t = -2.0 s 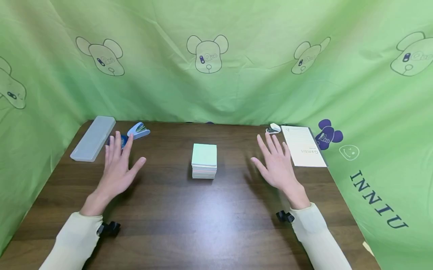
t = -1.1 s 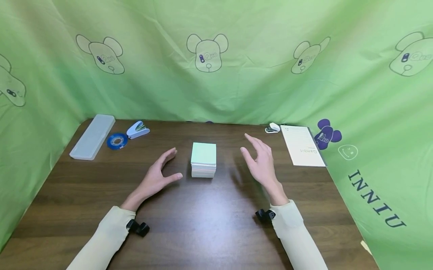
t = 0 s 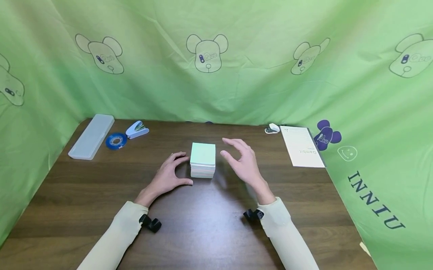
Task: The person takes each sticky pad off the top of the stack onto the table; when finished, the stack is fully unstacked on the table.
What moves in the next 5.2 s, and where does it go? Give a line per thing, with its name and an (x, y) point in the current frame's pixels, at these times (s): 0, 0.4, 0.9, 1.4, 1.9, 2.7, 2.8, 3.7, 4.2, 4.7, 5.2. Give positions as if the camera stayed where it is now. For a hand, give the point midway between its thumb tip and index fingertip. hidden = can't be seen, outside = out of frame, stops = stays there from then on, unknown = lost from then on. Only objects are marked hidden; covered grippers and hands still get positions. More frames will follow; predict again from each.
right hand: (225, 146) (221, 147) (218, 147) (216, 150) (214, 152) stops

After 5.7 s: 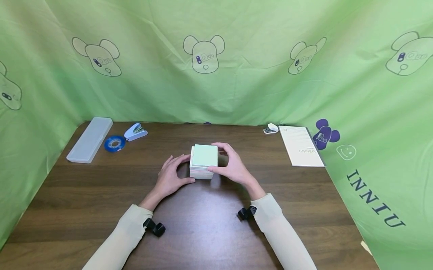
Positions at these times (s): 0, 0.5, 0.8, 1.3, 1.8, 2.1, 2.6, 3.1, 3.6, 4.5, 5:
green sticky note pad: (205, 155) (210, 155) (212, 154) (218, 151) (227, 146) (230, 145) (235, 144) stops
right hand: (212, 157) (217, 157) (220, 156) (225, 153) (234, 149) (238, 147) (242, 145) stops

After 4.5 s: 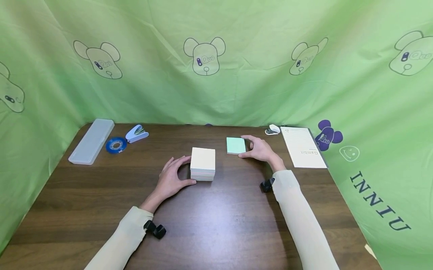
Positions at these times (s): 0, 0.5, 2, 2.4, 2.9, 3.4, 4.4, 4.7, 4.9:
cream sticky note pad: (203, 158) (203, 158) (203, 158) (203, 158) (203, 158) (202, 160) (207, 160) (211, 158) (213, 158)
right hand: (243, 146) (242, 145) (217, 151) (211, 158) (207, 161) (205, 163) (209, 161) (212, 159) (214, 159)

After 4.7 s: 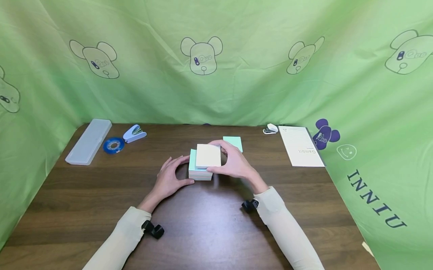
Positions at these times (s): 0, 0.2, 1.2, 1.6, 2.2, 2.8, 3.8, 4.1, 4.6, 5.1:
cream sticky note pad: (208, 155) (211, 155) (209, 159) (210, 160) (218, 153) (237, 149) (255, 145) stops
right hand: (210, 158) (212, 158) (213, 163) (216, 162) (224, 157) (243, 152) (261, 148) (261, 149) (260, 147) (259, 145)

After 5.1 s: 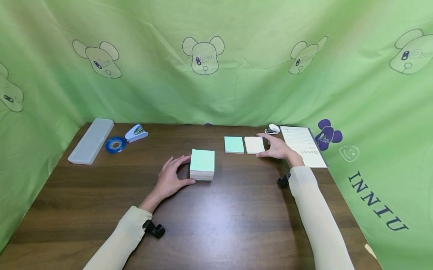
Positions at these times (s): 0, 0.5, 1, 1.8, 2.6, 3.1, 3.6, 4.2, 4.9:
right hand: (261, 145) (261, 144) (260, 142) (243, 151) (217, 159) (208, 161) (206, 164) (206, 163) (209, 161)

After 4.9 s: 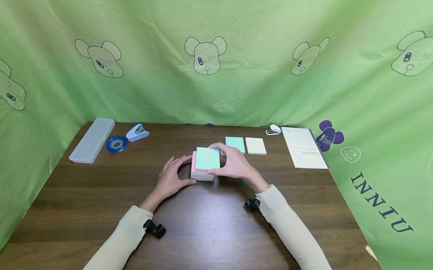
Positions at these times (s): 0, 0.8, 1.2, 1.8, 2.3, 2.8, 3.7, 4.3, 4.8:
green sticky note pad: (208, 158) (223, 153) (235, 151) (254, 147) (270, 143) (280, 143) (276, 146) stops
right hand: (211, 161) (227, 156) (239, 153) (258, 149) (275, 145) (285, 143) (281, 147) stops

